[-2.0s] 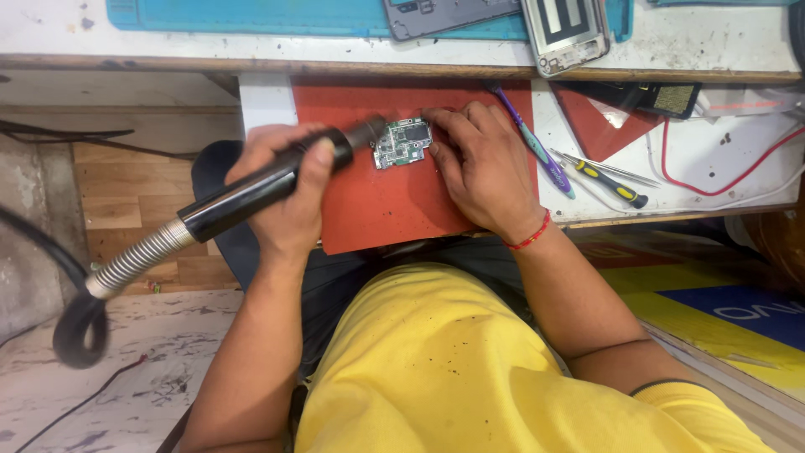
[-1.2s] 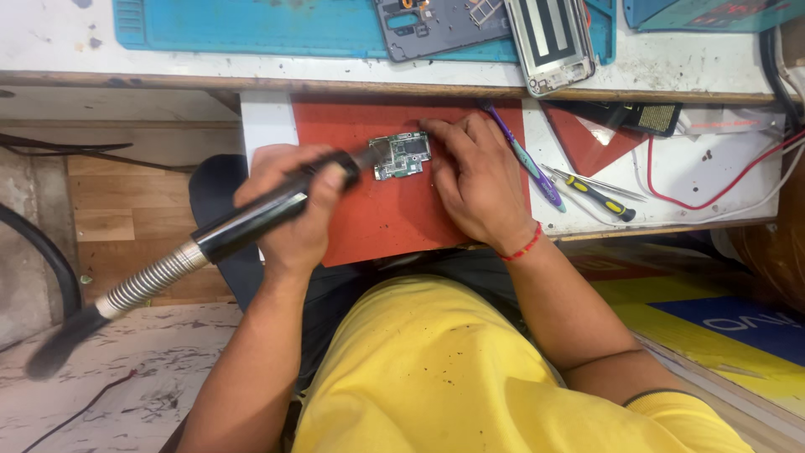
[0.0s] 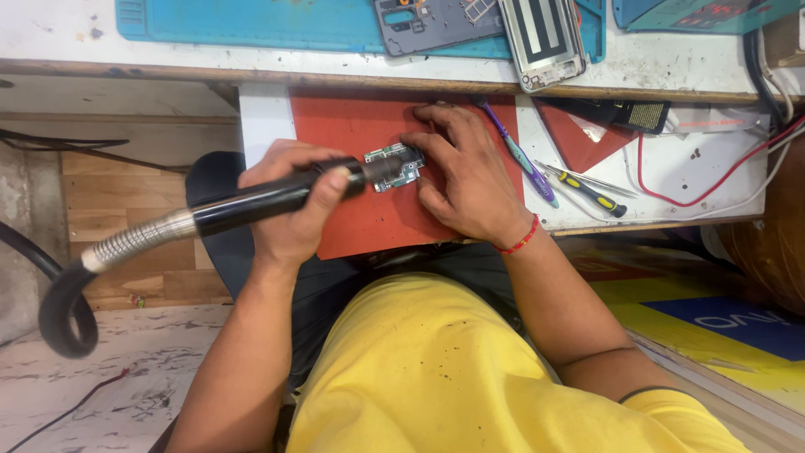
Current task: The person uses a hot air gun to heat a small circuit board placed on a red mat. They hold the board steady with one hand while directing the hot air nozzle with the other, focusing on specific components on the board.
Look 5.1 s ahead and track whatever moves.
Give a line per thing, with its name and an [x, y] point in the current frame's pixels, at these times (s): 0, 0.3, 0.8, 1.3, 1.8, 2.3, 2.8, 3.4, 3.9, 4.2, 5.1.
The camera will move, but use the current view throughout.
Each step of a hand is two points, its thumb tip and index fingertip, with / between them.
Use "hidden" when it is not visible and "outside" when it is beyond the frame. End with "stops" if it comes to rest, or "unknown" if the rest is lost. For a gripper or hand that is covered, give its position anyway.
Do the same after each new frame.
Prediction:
black hot air gun: [255, 204] [257, 206] [243, 203] [250, 206] [227, 222] [236, 218] [248, 210] [246, 218] [244, 215] [238, 208] [241, 214]
small green circuit board: [394, 166] [394, 162] [394, 159] [392, 155] [395, 150] [396, 153] [388, 159] [384, 158] [384, 154] [386, 160] [385, 153]
left hand: [346, 174]/[335, 160] [343, 168]/[328, 152] [323, 151]/[308, 142] [337, 168]/[325, 152] [318, 181]/[310, 169] [319, 175]/[302, 160] [329, 169]/[312, 156] [339, 190]/[330, 172] [338, 185]/[326, 168] [319, 161]/[306, 150] [328, 173]/[313, 161]
right hand: [425, 178]/[407, 136] [424, 176]/[411, 130] [426, 158]/[418, 124] [422, 163]/[418, 125] [427, 157]/[419, 120] [428, 157]/[419, 121] [421, 162]/[411, 131] [417, 167]/[408, 134] [419, 163]/[409, 130] stops

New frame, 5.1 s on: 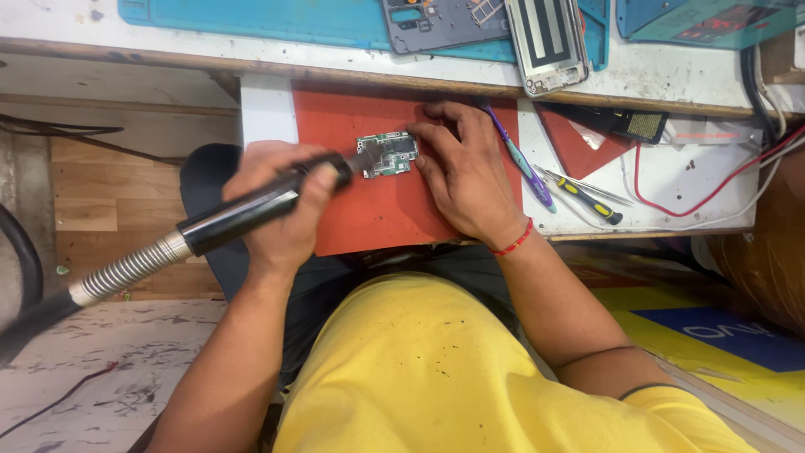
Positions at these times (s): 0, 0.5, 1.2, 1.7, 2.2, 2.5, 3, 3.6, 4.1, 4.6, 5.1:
left hand: [332, 172]/[317, 160] [326, 168]/[311, 155] [329, 178]/[314, 164] [323, 167]/[312, 157] [317, 168]/[306, 157] [328, 176]/[318, 162] [351, 189]/[333, 167] [331, 166]/[314, 156] [313, 160]/[294, 149] [318, 162]/[301, 157] [321, 170]/[310, 159]

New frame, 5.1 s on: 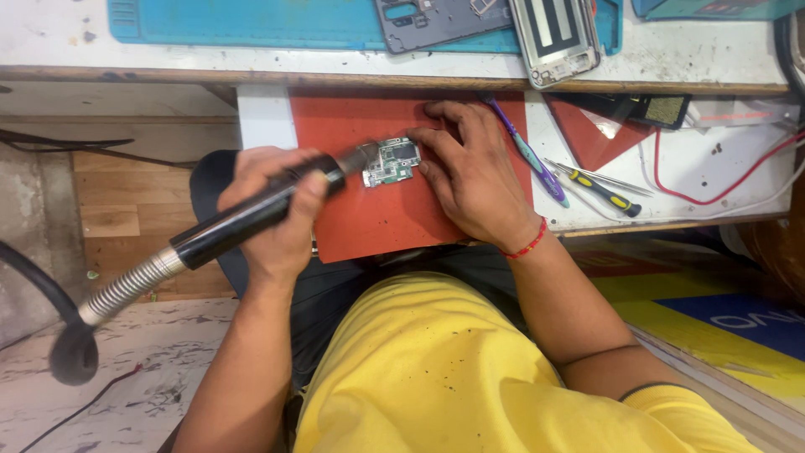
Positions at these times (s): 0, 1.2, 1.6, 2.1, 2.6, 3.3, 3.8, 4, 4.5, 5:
black hot air gun: [238, 220] [249, 221] [243, 216] [234, 222] [251, 225] [240, 228] [261, 230] [249, 226] [231, 223] [233, 215]
left hand: [325, 174]/[314, 163] [340, 187]/[328, 168] [321, 163]/[306, 152] [312, 167]/[298, 158] [338, 185]/[326, 173] [330, 185]/[314, 169] [355, 199]/[337, 176] [338, 181]/[321, 164] [326, 175]/[310, 163] [309, 159]/[296, 146]
right hand: [421, 165]/[414, 134] [422, 164]/[412, 133] [424, 162]/[415, 133] [431, 157]/[420, 121] [408, 179]/[409, 129] [433, 154]/[428, 119] [420, 168]/[415, 128] stops

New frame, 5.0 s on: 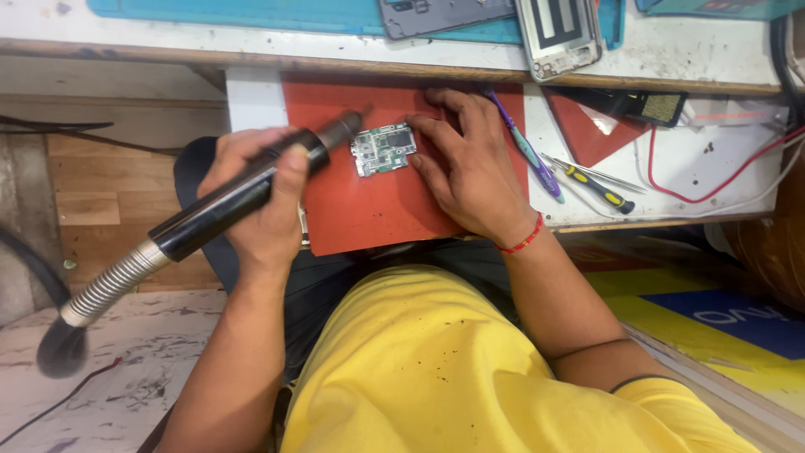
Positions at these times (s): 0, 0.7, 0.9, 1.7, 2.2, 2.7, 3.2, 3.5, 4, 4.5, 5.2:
black hot air gun: [219, 208] [236, 212] [230, 206] [224, 213] [230, 217] [210, 239] [207, 225] [207, 223] [224, 221] [222, 229] [213, 229]
left hand: [300, 151]/[286, 136] [326, 166]/[307, 149] [313, 149]/[293, 137] [308, 159]/[293, 147] [321, 174]/[309, 156] [297, 189]/[283, 171] [289, 174]/[277, 160] [285, 166]/[271, 153] [309, 165]/[289, 157] [310, 181]/[292, 168] [300, 182]/[287, 167]
right hand: [415, 159]/[412, 120] [416, 159]/[412, 119] [416, 158]/[413, 118] [414, 158]/[403, 121] [422, 149]/[416, 113] [418, 151]/[412, 113] [418, 151]/[419, 110] [419, 152]/[415, 115] [415, 157]/[410, 121] [393, 192]/[424, 163] [388, 198]/[398, 118]

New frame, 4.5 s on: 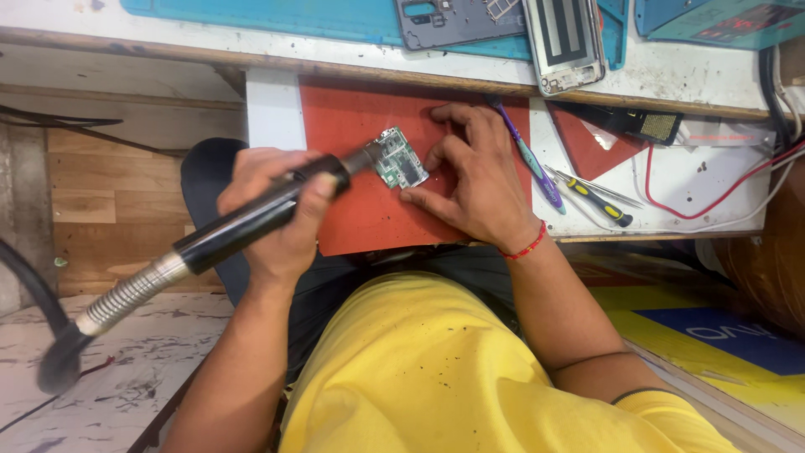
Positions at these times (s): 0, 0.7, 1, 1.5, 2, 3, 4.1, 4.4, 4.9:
left hand: [331, 181]/[312, 168] [322, 181]/[307, 167] [345, 193]/[328, 173] [339, 180]/[325, 164] [317, 161]/[301, 157] [328, 161]/[311, 155] [328, 174]/[314, 168] [320, 167]/[306, 158] [336, 179]/[323, 171]
right hand: [406, 197]/[438, 170] [401, 202]/[416, 124] [401, 199]/[414, 126] [400, 197]/[414, 124] [408, 179]/[418, 132] [424, 170]/[421, 130] [411, 184]/[409, 135] [415, 173]/[419, 125] [428, 166]/[432, 120]

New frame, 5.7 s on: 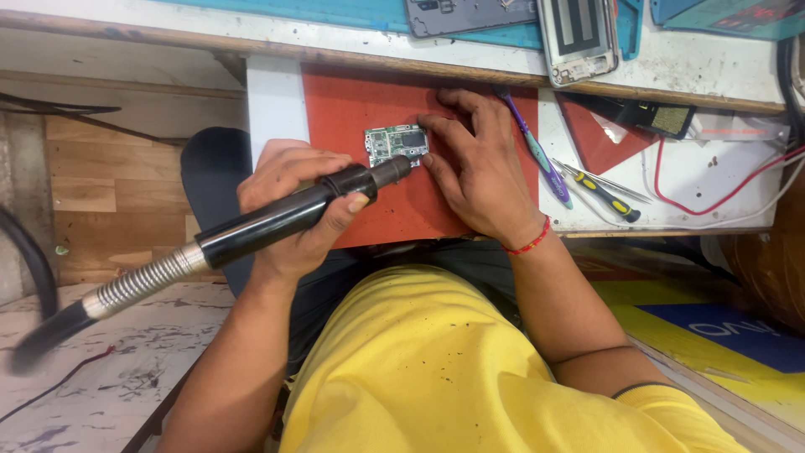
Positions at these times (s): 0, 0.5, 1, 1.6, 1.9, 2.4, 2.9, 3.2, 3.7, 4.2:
black hot air gun: [265, 223] [262, 227] [250, 227] [240, 206] [237, 217] [247, 220] [259, 221] [263, 219] [254, 216] [251, 209]
left hand: [365, 197]/[342, 173] [358, 200]/[339, 171] [349, 184]/[325, 163] [319, 151]/[297, 138] [322, 170]/[305, 154] [343, 181]/[328, 162] [353, 194]/[339, 171] [352, 180]/[332, 163] [339, 168]/[316, 152] [341, 165]/[322, 149]
right hand: [427, 160]/[424, 119] [427, 160]/[423, 124] [430, 152]/[425, 116] [414, 176]/[417, 116] [425, 157]/[426, 109] stops

